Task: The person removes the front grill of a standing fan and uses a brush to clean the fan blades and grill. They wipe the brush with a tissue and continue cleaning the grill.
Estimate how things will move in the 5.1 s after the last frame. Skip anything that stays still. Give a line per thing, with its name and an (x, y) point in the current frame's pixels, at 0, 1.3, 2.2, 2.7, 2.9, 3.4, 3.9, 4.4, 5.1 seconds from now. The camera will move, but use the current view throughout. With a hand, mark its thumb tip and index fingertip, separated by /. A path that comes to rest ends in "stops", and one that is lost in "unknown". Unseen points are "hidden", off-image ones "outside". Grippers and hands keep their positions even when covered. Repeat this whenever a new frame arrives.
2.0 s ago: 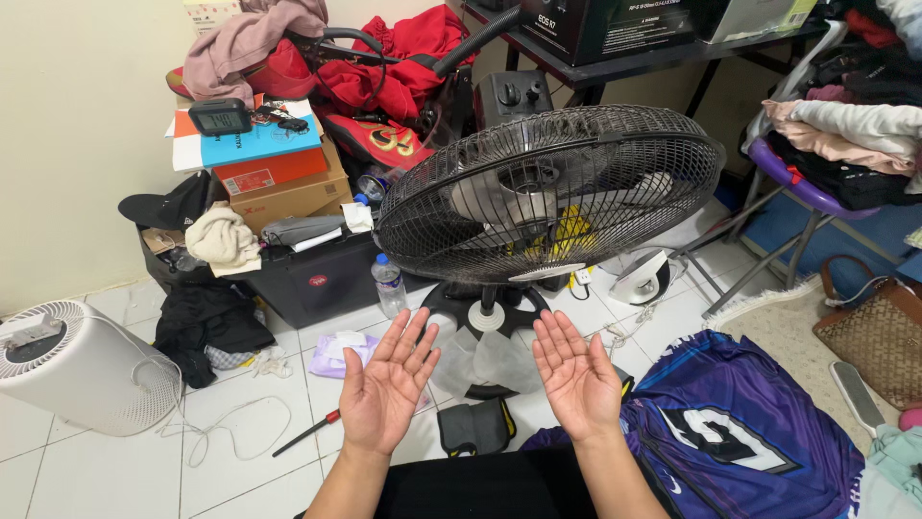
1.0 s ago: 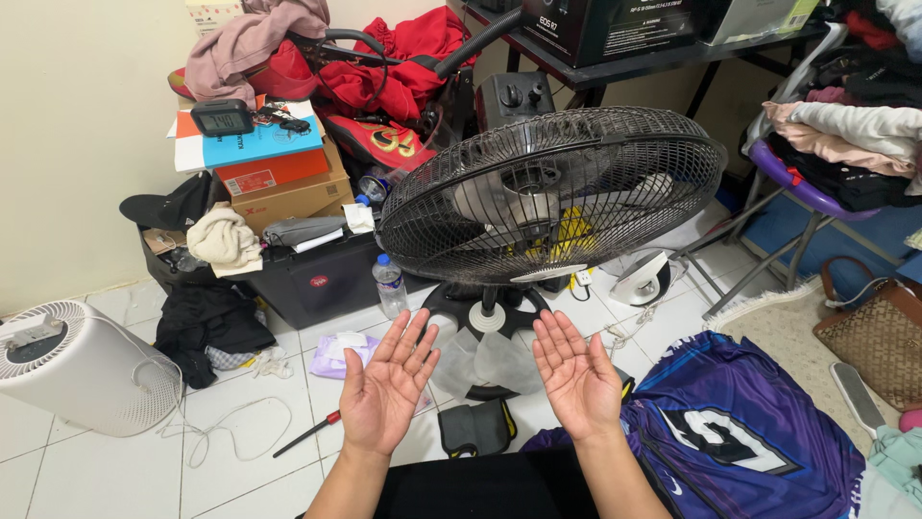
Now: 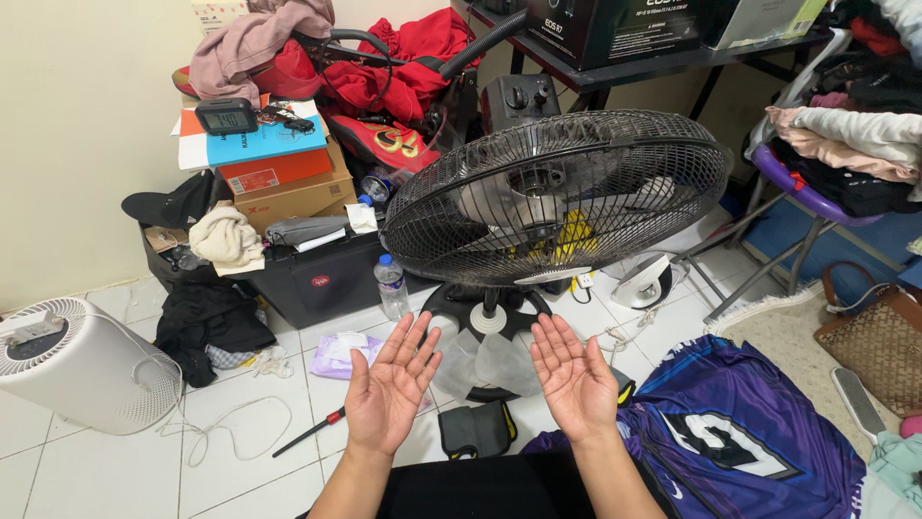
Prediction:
black wire front fan grill: (558, 221) (564, 230) (561, 219) (559, 218) (556, 218) (558, 217) (542, 219) (531, 223) (496, 222)
left hand: (351, 348)/(411, 317) (407, 278)/(409, 268) (386, 266)/(378, 242) (389, 240)/(385, 226) (388, 239)/(383, 230) (385, 227)/(373, 219) (462, 279)/(397, 210) (475, 273)/(383, 210) (513, 287)/(425, 252)
right hand: (595, 337)/(556, 319) (547, 289)/(531, 279) (568, 287)/(552, 275) (544, 286)/(635, 262) (506, 287)/(549, 244) (502, 275)/(540, 241) (515, 273)/(571, 238) (690, 240)/(711, 219) (652, 234)/(640, 221)

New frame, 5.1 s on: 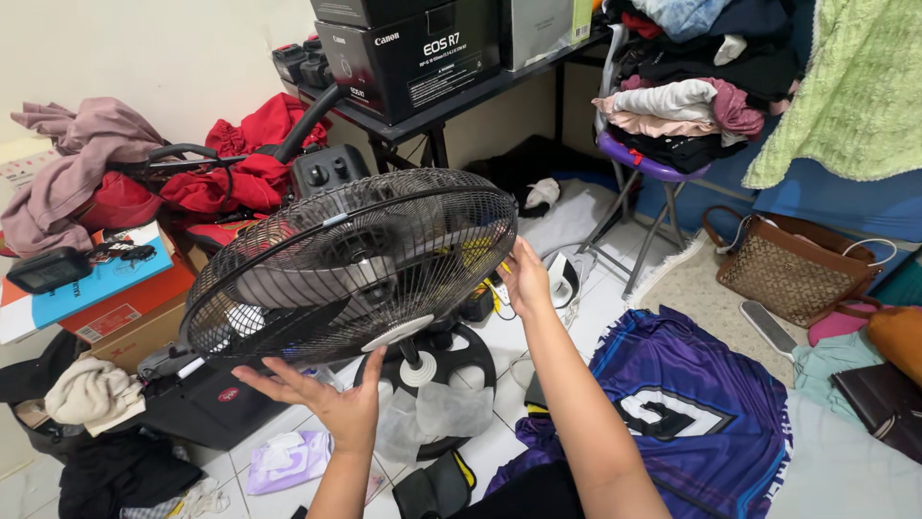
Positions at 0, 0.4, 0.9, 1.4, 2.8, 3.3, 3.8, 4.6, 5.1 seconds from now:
black wire front fan grill: (363, 285) (353, 287) (351, 284) (351, 283) (344, 289) (343, 289) (371, 295) (374, 295) (317, 388)
left hand: (385, 350)/(262, 361) (384, 345)/(265, 362) (389, 341)/(265, 359) (385, 340)/(261, 355) (381, 345)/(254, 357) (380, 349)/(254, 358) (385, 374)/(224, 395) (335, 398)/(178, 394) (280, 489)/(132, 489)
right hand: (518, 242)/(504, 234) (491, 254)/(481, 249) (478, 267)/(468, 260) (464, 263)/(457, 262) (515, 212)/(506, 214) (534, 206)/(520, 215) (549, 254)/(542, 239) (562, 269)/(542, 261) (488, 333)/(475, 323)

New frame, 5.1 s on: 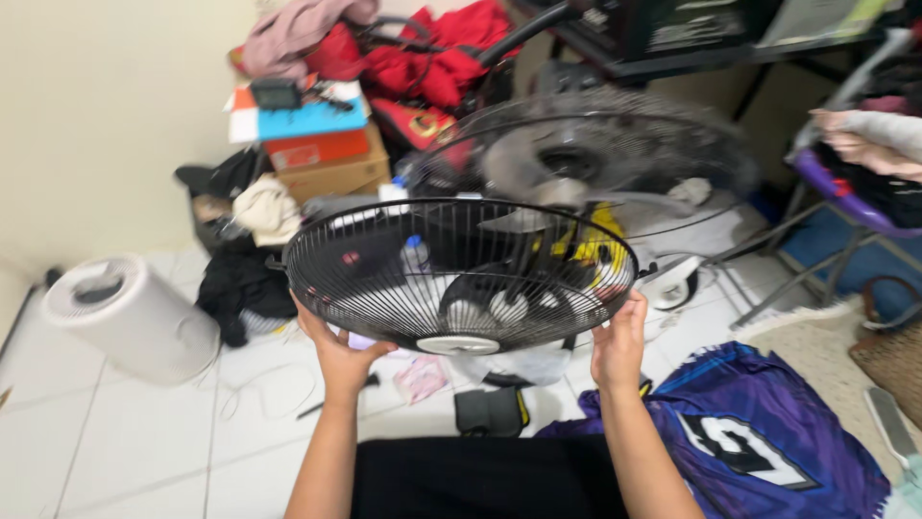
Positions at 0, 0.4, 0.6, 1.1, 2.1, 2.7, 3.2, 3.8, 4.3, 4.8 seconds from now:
black wire front fan grill: (461, 280) (369, 338) (356, 343) (326, 351) (380, 343) (443, 341) (461, 347) (463, 346) (443, 335) (430, 339)
purple wet wipes pack: (360, 340) (360, 340) (360, 340) (360, 340) (360, 340) (360, 340) (360, 340) (367, 324) (255, 349) (235, 433)
left hand: (400, 347)/(298, 289) (313, 389)/(230, 344) (302, 379)/(246, 347) (174, 430)/(275, 394) (294, 418)/(325, 372) (338, 391)/(360, 373) (359, 381)/(363, 363) (360, 367)/(364, 352) (275, 403)/(267, 384) (282, 473)/(268, 464)
right hand: (632, 304)/(619, 290) (518, 333)/(515, 329) (492, 327)/(488, 326) (398, 349)/(415, 335) (471, 380)/(468, 356) (500, 387)/(512, 361) (521, 387)/(529, 364) (525, 385)/(530, 365) (509, 374)/(508, 356) (492, 378)/(489, 364)

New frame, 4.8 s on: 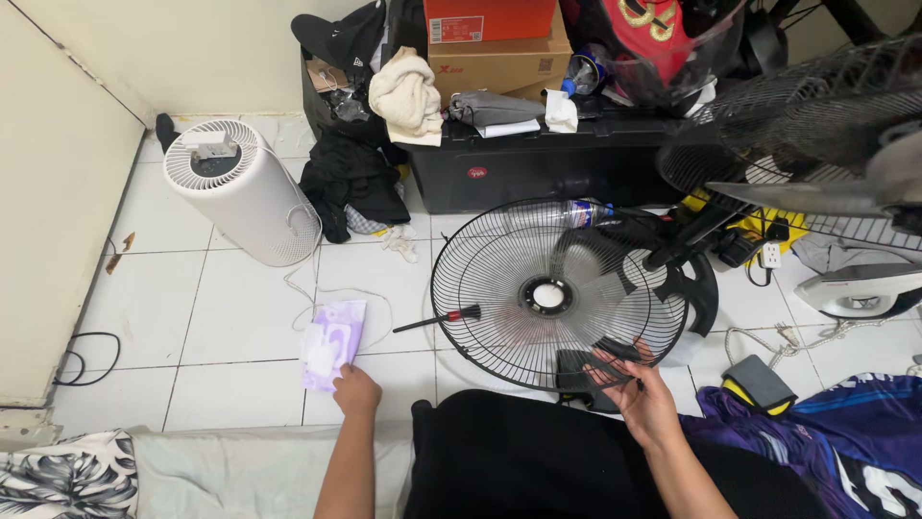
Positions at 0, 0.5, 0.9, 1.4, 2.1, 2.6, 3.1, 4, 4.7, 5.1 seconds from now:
black wire front fan grill: (555, 296) (558, 288) (548, 283) (469, 291) (388, 290) (399, 285) (414, 286) (406, 278) (439, 303) (443, 298)
black and red brush: (438, 320) (440, 315) (456, 305) (455, 303) (455, 303) (455, 303) (456, 289) (579, 278) (530, 277) (515, 278)
small pink tissue packet: (516, 317) (516, 317) (516, 317) (516, 317) (527, 322) (554, 261) (573, 261) stops
left hand: (365, 381)/(351, 369) (424, 353)/(425, 333) (450, 332)/(439, 319) (391, 364)/(392, 329) (353, 393)/(333, 351) (363, 386)/(344, 344) (374, 384)/(354, 346) (375, 378)/(361, 340) (396, 386)/(368, 346) (391, 384)/(368, 339)
right hand: (630, 362)/(622, 341) (632, 363)/(635, 332) (621, 354)/(624, 325) (554, 341)/(553, 311) (511, 339)/(511, 330) (556, 279)/(555, 275) (481, 320)/(478, 317) (565, 292)/(561, 285) (508, 270)/(507, 264) (494, 273)/(494, 268)

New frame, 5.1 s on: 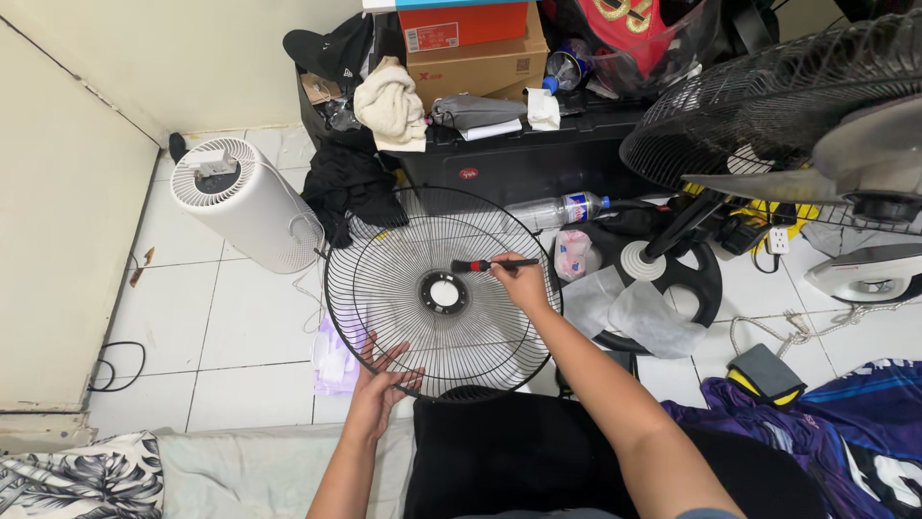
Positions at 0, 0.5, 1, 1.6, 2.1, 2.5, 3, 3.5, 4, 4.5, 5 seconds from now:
black and red brush: (493, 265) (487, 262) (492, 254) (495, 246) (487, 248) (514, 268) (545, 280) (549, 280) (540, 294) (540, 301) (539, 312)
left hand: (394, 376)/(373, 334) (391, 372)/(370, 333) (383, 374)/(363, 332) (376, 370)/(363, 329) (371, 365)/(360, 327) (370, 341)/(363, 315) (361, 334)/(357, 298) (353, 345)/(346, 300) (352, 347)/(345, 302) stops
right hand: (492, 267)/(492, 262) (492, 267)/(488, 260) (501, 259)/(495, 248) (505, 252)/(507, 249) (500, 255)/(503, 250) (527, 275)/(528, 271) (564, 280)/(556, 279) (555, 287)/(555, 276) (535, 298)/(536, 285) (530, 300)/(531, 288) (527, 306)/(527, 295)

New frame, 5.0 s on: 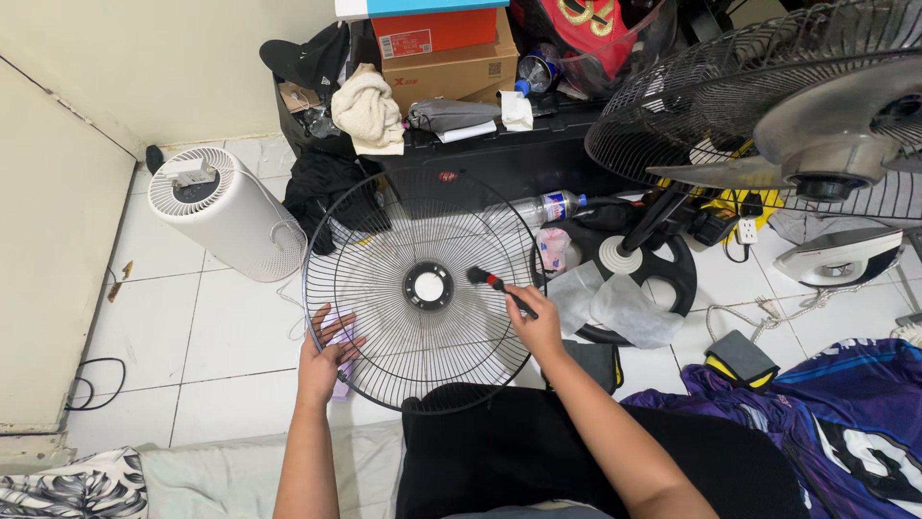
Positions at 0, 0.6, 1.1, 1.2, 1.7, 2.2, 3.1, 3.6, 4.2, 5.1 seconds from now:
black and red brush: (503, 290) (499, 296) (490, 306) (497, 303) (489, 307) (490, 304) (479, 310) (474, 312) (497, 297) (496, 287)
right hand: (507, 297)/(507, 287) (505, 304)/(506, 293) (494, 315)/(493, 305) (501, 310)/(501, 301) (491, 314)/(489, 303) (495, 308)/(492, 299) (485, 311)/(483, 307) (480, 311)/(476, 306) (501, 297)/(499, 293) (500, 289)/(497, 281)

